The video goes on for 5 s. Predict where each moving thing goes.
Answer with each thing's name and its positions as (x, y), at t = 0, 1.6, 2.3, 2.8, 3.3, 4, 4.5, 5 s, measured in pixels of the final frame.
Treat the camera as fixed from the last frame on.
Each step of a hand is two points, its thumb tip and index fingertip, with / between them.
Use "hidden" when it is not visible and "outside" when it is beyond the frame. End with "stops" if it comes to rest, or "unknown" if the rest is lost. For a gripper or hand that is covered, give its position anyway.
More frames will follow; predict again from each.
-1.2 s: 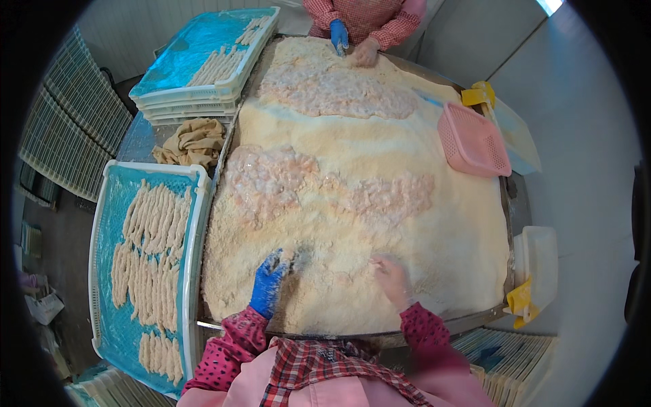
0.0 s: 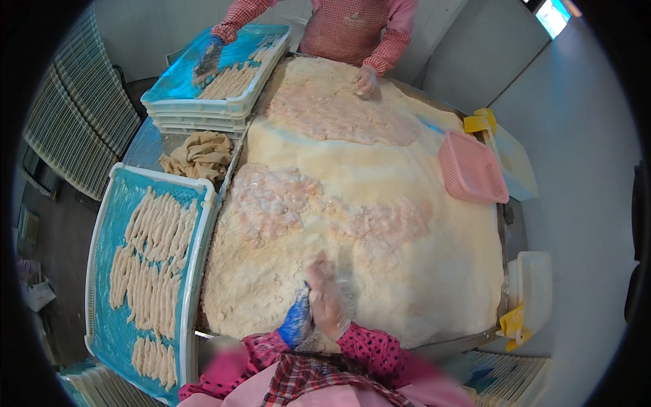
breaded chicken strip: hidden (318, 284) (297, 285) (270, 298) (133, 318) hidden hidden hidden
breaded chicken strip: hidden hidden hidden hidden hidden hidden (391, 260) (343, 294)
left hand: (296, 286)/(313, 276) (297, 290)/(298, 280) (285, 279)/(298, 268) (261, 284)/(273, 277) (122, 312)/(127, 302) (250, 291)/(244, 272) (300, 281)/(308, 274) (327, 291)/(333, 282)
right hand: (309, 290)/(312, 260) (344, 281)/(351, 272) (325, 281)/(332, 257) (328, 266)/(346, 238) (380, 223)/(381, 220) (346, 294)/(348, 284) (389, 265)/(393, 257) (377, 282)/(378, 276)

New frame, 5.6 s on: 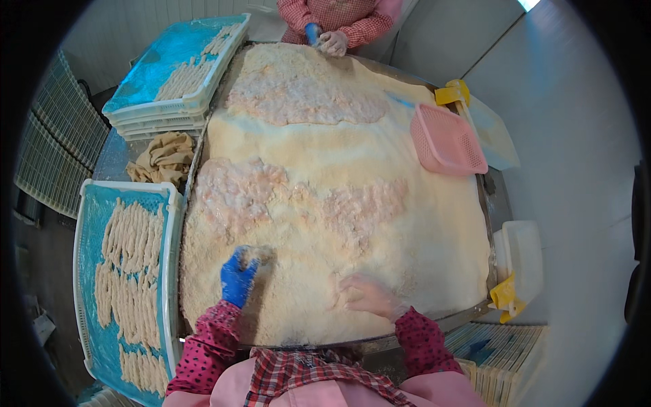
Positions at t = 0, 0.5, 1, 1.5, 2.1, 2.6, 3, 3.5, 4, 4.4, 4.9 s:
breaded chicken strip: (337, 295) (318, 300) (320, 277) (309, 275) (125, 320) (119, 343) (117, 358) (117, 358) (117, 358) (117, 358) hidden
breaded chicken strip: hidden hidden hidden hidden (318, 278) (320, 284) (305, 278) (283, 292) (277, 298) (104, 272) (100, 303)
left hand: (255, 260)/(252, 252) (303, 300)/(315, 282) (269, 298)/(274, 279) (255, 273)/(264, 269) (108, 322)/(115, 305) (107, 330)/(105, 318) (285, 297)/(283, 272) (276, 275)/(291, 270) (260, 284)/(281, 278) (90, 273)/(98, 259) (76, 287)/(80, 280)
right hand: (351, 294)/(352, 284) (355, 250)/(364, 238) (354, 290)/(355, 270) (334, 285)/(330, 270) (333, 294)/(333, 280) (335, 297)/(327, 279) (329, 286)/(326, 268) (348, 267)/(346, 251) (323, 272)/(328, 250) (336, 275)/(327, 262) (273, 273)/(255, 261)

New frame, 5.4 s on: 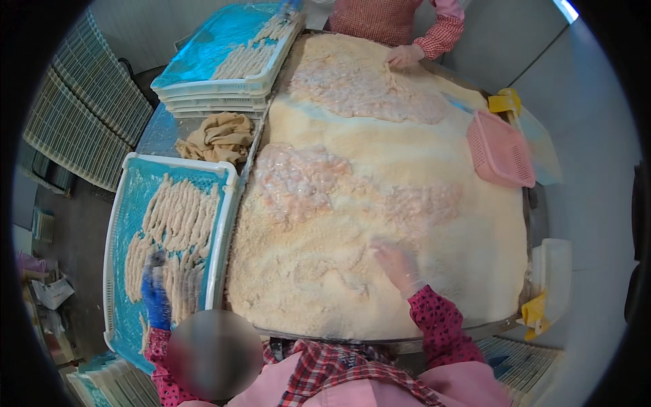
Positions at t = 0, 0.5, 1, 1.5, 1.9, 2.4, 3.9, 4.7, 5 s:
breaded chicken strip: (344, 275) (344, 275) (354, 260) (345, 289) (342, 285) (281, 239) (145, 201) stops
breaded chicken strip: hidden hidden hidden hidden hidden hidden (386, 293) (323, 266) (322, 261)
left hand: (159, 270)/(157, 255) (308, 265)/(314, 253) (304, 253)/(311, 250) (320, 261)/(341, 250) (317, 268)/(329, 250) (257, 229)/(273, 210) (380, 301)/(385, 284) (312, 269)/(315, 249) (309, 262)/(311, 251)
right hand: (375, 259)/(372, 239) (380, 259)/(381, 242) (364, 269)/(361, 259) (335, 283)/(327, 258) (328, 285)/(321, 257) (369, 185)/(370, 173) (399, 283)/(409, 268) (386, 265)/(384, 252) (389, 273)/(390, 261)

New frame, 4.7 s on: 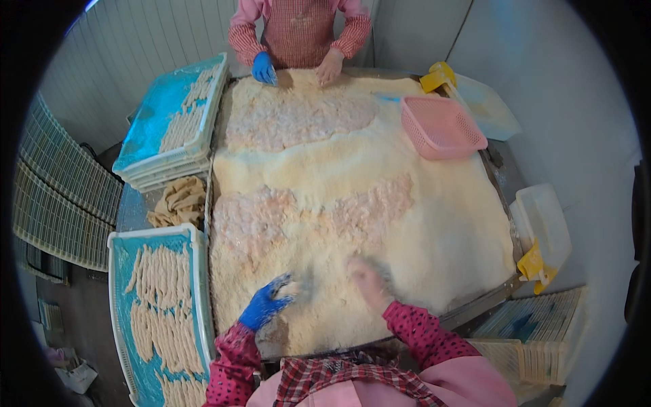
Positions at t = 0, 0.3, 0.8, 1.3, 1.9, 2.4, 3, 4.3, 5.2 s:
breaded chicken strip: (293, 290) (292, 286) (318, 282) (294, 289) (281, 305) (262, 310) (292, 300) (307, 293) (165, 279)
left hand: (283, 295)/(282, 278) (280, 290)/(279, 280) (296, 291)/(297, 281) (290, 287)/(300, 274) (268, 296)/(283, 287) (245, 291)/(258, 277) (278, 285)/(286, 268) (309, 305)/(312, 271) (142, 275)/(151, 260)
right hand: (351, 272)/(346, 261) (358, 278)/(356, 267) (344, 282)/(340, 277) (308, 304)/(300, 285) (299, 268)/(298, 252) (351, 287)/(345, 273) (324, 284)/(320, 277) (307, 316)/(311, 275) (388, 242)/(384, 235)

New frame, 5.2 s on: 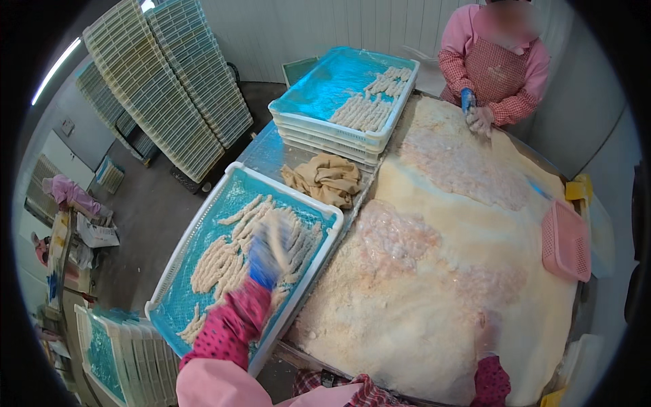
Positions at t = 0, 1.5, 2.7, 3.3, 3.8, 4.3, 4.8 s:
breaded chicken strip: (277, 242) (247, 219) (247, 219) hidden hidden hidden hidden
breaded chicken strip: (482, 319) (444, 331) (406, 325) (407, 321) (369, 323) (317, 320) (190, 315)
left hand: (255, 225)/(274, 218) (340, 289)/(345, 271) (396, 324)/(400, 310) (391, 319)/(391, 315) (389, 283)/(391, 289) (314, 296)/(321, 291) (179, 296)/(186, 290)
right hand: (480, 320)/(481, 313) (457, 347)/(459, 339) (422, 337)/(429, 323) (424, 328)/(426, 324) (409, 317)/(417, 304) (430, 317)/(438, 306) (478, 309)/(478, 296)

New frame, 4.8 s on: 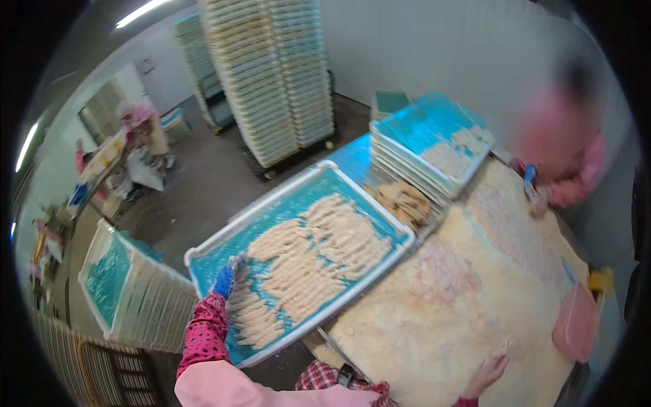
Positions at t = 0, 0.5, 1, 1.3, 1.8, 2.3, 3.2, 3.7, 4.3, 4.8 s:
breaded chicken strip: (240, 273) (249, 285) (249, 285) (249, 285) (249, 285) (249, 285) hidden hidden hidden hidden
breaded chicken strip: (503, 349) (433, 374) (440, 350) (431, 354) (436, 353) (431, 361) (227, 253) hidden hidden hidden
breaded chicken strip: hidden hidden hidden hidden hidden hidden hidden (500, 358) (460, 361) (425, 340)
left hand: (236, 251)/(244, 250) (418, 358)/(433, 350) (420, 335)/(426, 325) (410, 346)/(422, 340) (425, 336)/(438, 335) (430, 346)/(442, 334) (222, 245)/(231, 242) (298, 255)/(303, 241) (442, 371)/(451, 359) (415, 322)/(421, 313)
right hand: (493, 354)/(496, 343) (439, 386)/(446, 377) (450, 374)/(455, 367) (445, 373)/(448, 367) (440, 363)/(443, 357) (434, 350)/(445, 330) (496, 360)/(498, 355) (493, 361)/(493, 360) (465, 369)/(474, 364) (437, 361)/(445, 347)

